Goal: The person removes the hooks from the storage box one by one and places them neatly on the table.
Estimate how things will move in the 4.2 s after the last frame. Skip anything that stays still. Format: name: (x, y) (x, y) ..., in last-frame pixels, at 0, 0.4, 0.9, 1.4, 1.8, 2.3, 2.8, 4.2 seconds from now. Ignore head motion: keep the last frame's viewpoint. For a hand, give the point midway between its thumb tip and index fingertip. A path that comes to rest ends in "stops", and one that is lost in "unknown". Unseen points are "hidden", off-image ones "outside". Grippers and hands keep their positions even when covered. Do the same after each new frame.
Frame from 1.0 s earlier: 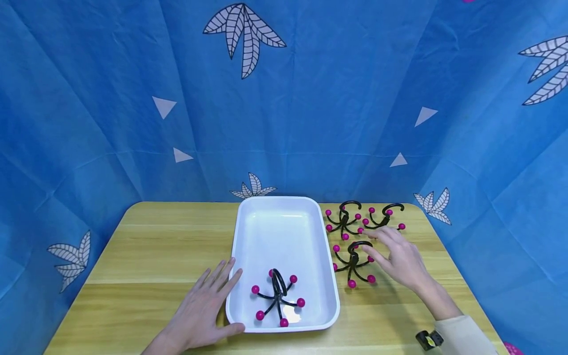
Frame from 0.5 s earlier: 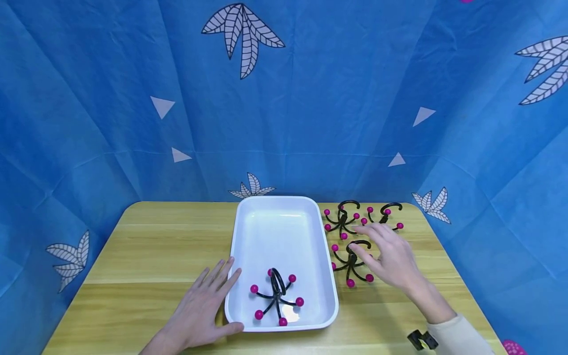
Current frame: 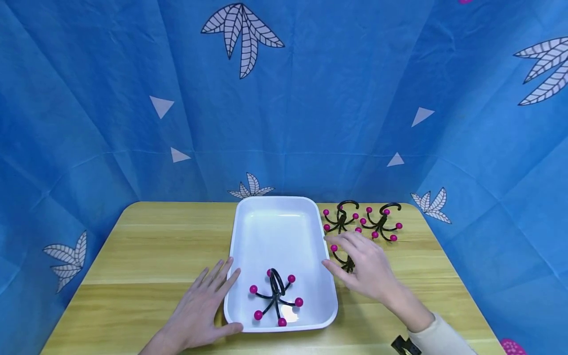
right hand: (325, 248) (308, 260) (288, 271) (280, 278) (276, 281) (274, 281) (275, 280) (284, 282)

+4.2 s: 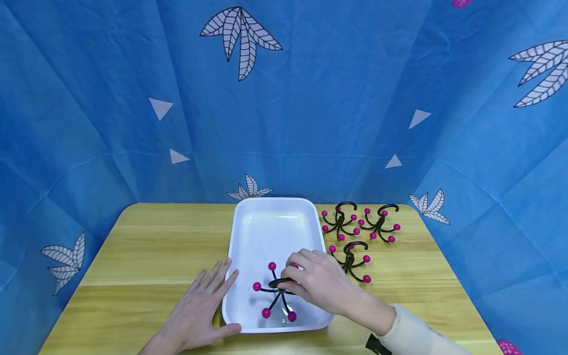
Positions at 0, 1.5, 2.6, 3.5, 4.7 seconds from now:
black multi-prong hook with pink ball tips: (280, 290) (330, 288) (367, 289) (387, 274) (396, 267)
right hand: (283, 282) (341, 276) (381, 275) (399, 259) (410, 250)

